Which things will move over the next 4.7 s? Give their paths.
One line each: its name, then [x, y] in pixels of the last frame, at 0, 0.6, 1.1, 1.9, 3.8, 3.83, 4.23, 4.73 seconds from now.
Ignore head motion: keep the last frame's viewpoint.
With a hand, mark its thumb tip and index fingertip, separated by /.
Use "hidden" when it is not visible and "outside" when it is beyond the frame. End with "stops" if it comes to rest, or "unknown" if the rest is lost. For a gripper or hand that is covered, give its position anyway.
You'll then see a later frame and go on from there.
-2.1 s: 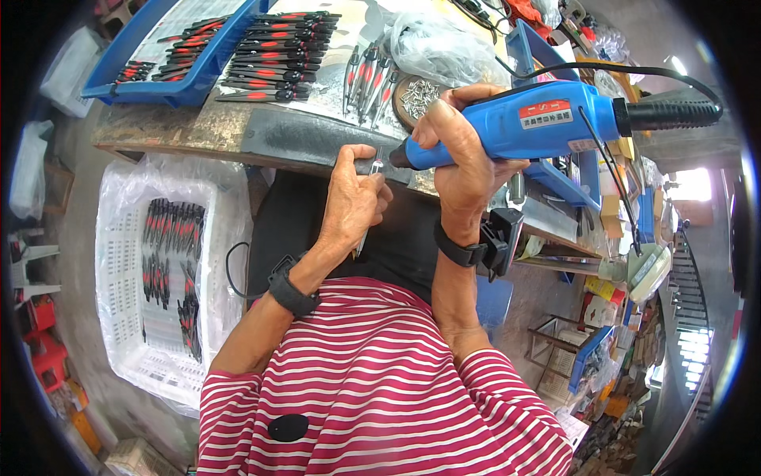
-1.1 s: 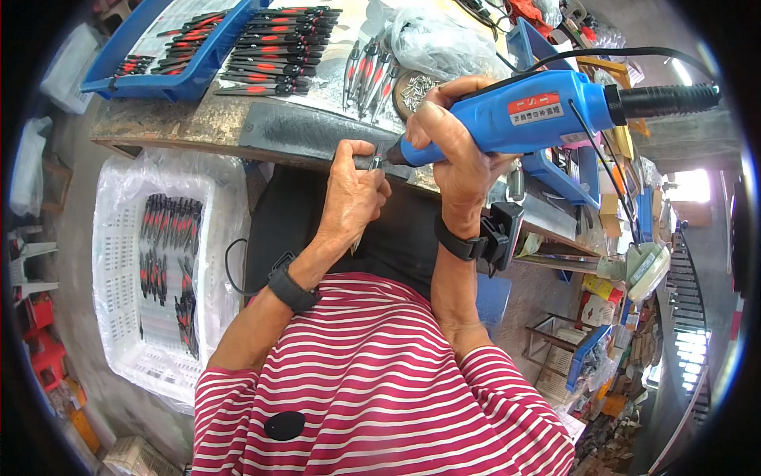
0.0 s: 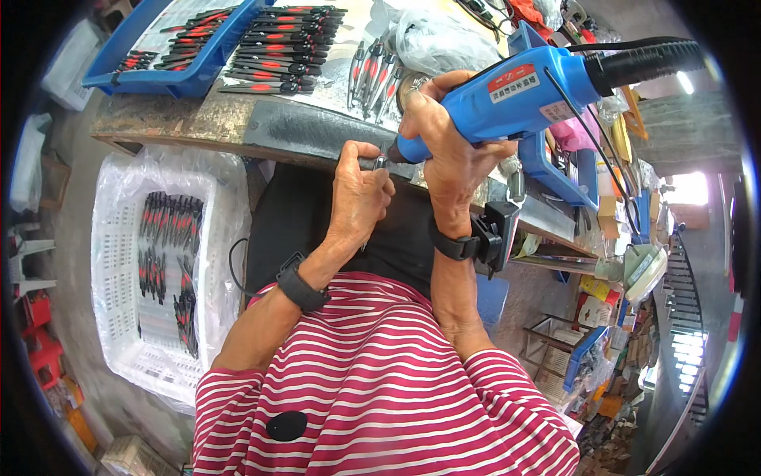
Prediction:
blue electric screwdriver: [505, 100] [496, 94] [493, 96] [500, 106] [511, 132] [507, 132] [483, 132] [485, 132]
black and red drawing compass: [371, 198] [372, 199] [370, 201] [370, 198] [366, 176] [365, 168] [372, 60] [356, 71]
left hand: [386, 171]/[376, 155] [386, 168]/[374, 159] [385, 171]/[374, 156] [386, 171]/[375, 155] [375, 160]/[365, 138] [374, 149]/[365, 127] [370, 63]/[362, 48] [321, 80]/[329, 65]
right hand: [416, 116]/[412, 109] [418, 100]/[416, 101] [411, 96]/[420, 99] [414, 99]/[427, 87] [425, 112]/[461, 94] [425, 111]/[459, 94] [416, 115]/[441, 103] [417, 114]/[437, 106]

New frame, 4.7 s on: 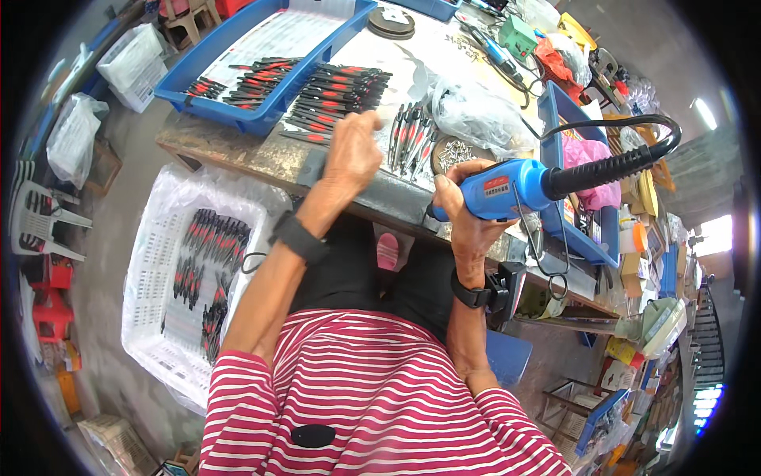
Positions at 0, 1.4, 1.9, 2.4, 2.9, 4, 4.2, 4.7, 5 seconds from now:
blue electric screwdriver: [497, 192] [496, 204] [527, 187] [537, 184] [526, 177] [520, 177] [517, 171] [511, 167] [515, 176]
black and red drawing compass: [313, 138] [343, 142] [395, 244] [400, 250] stops
left hand: [367, 137]/[375, 125] [366, 148]/[372, 130] [421, 216]/[420, 213] [418, 227]/[412, 207] stops
right hand: [441, 175]/[457, 168] [437, 184]/[465, 165] [462, 167]/[484, 156] [458, 165]/[480, 154] [452, 163]/[468, 160] [444, 171]/[464, 157] [442, 168]/[456, 162] [446, 160]/[452, 165] [443, 173]/[443, 158]

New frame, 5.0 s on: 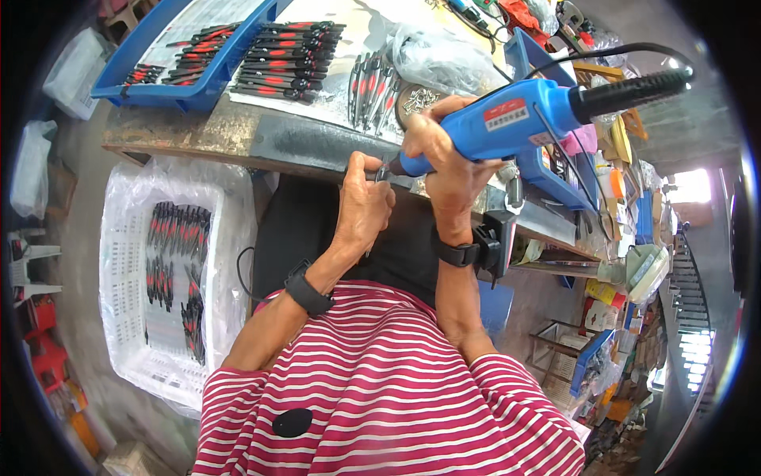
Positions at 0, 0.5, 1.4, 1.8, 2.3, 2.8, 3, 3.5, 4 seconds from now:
blue electric screwdriver: [499, 124] [496, 117] [496, 116] [484, 113] [462, 105] [481, 115] [526, 141] [495, 145] [503, 138]
black and red drawing compass: [375, 207] [373, 210] [372, 208] [374, 211] [373, 210] [372, 208] [368, 195] [373, 84] [353, 87]
left hand: [387, 185]/[378, 168] [386, 183]/[379, 169] [386, 183]/[380, 168] [385, 189]/[378, 172] [387, 185]/[378, 172] [387, 184]/[378, 168] [380, 168]/[372, 151] [377, 76]/[373, 52] [336, 88]/[344, 67]
right hand: [414, 124]/[415, 107] [415, 114]/[429, 100] [409, 110]/[426, 97] [402, 112]/[415, 100] [379, 124]/[402, 107] [397, 116]/[429, 88] [439, 119]/[471, 101] [424, 136]/[458, 106] [435, 122]/[461, 106]

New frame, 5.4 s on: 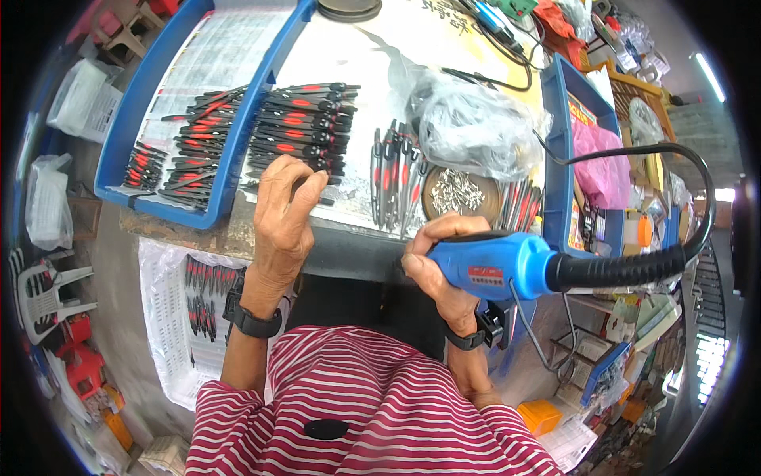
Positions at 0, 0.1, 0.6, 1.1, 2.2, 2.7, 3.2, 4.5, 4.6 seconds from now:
blue electric screwdriver: [485, 267] [494, 263] [503, 247] [521, 260] [516, 279] [511, 285] [509, 277] [508, 266] [505, 264]
black and red drawing compass: [289, 194] [317, 203] [380, 283] [384, 293] hidden [384, 292] stops
left hand: [307, 196]/[323, 171] [333, 211]/[349, 190] [395, 265]/[390, 259] [396, 277]/[388, 255] unknown
right hand: [401, 258]/[433, 228] [408, 254]/[436, 233] [421, 249]/[449, 222] [441, 245]/[459, 224] [431, 263]/[451, 238] [417, 275]/[443, 254] [419, 266]/[426, 262] [407, 265]/[438, 217] [406, 268]/[434, 219]

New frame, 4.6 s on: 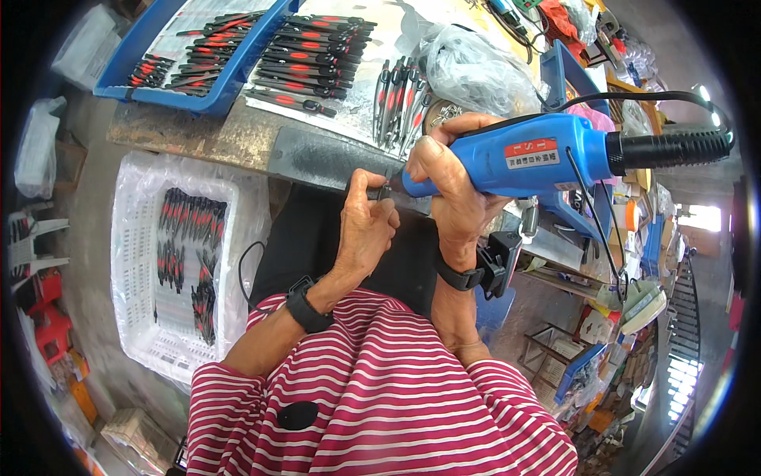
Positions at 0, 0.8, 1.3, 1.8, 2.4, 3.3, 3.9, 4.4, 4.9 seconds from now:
blue electric screwdriver: [517, 156] [516, 151] [479, 145] [483, 137] [492, 168] [487, 159] [490, 154] [498, 155] [507, 152]
black and red drawing compass: [376, 218] [377, 217] [378, 218] [375, 218] [366, 153] [394, 93] [375, 97] stops
black and red drawing compass: [289, 101] [289, 101] [289, 101] [289, 101] [289, 101] [289, 101] [291, 102] [293, 103] [333, 124]
left hand: [390, 205]/[383, 187] [389, 204]/[383, 188] [389, 202]/[382, 185] [393, 203]/[383, 187] [377, 138]/[371, 114] [393, 79]/[394, 70] [296, 99]/[303, 89] [304, 108]/[318, 97] [344, 127]/[349, 109]
right hand: [417, 146]/[445, 114] [415, 147]/[444, 118] [386, 143]/[412, 123] [393, 136]/[410, 131] [419, 154]/[449, 137] [415, 151]/[441, 133] [415, 147]/[447, 132] [426, 144]/[451, 131] [427, 142]/[454, 133]

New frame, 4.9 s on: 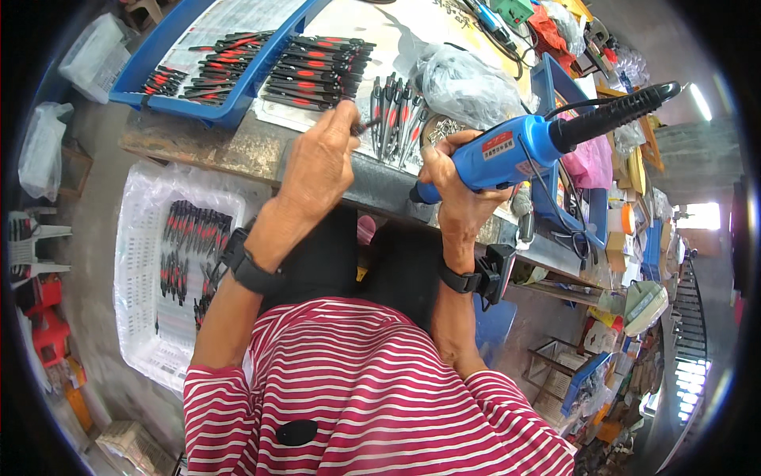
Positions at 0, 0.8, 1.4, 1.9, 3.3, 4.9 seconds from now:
blue electric screwdriver: [497, 155] [508, 168] [536, 177] [531, 177] [529, 178] [523, 167]
black and red drawing compass: [338, 136] [382, 236] [386, 235] stops
left hand: [347, 139]/[352, 122] [396, 215]/[391, 200] stops
right hand: [424, 149]/[448, 141] [441, 152]/[456, 140] [450, 157]/[479, 137] [440, 159]/[473, 137] [441, 158]/[474, 136] [424, 168]/[452, 140]

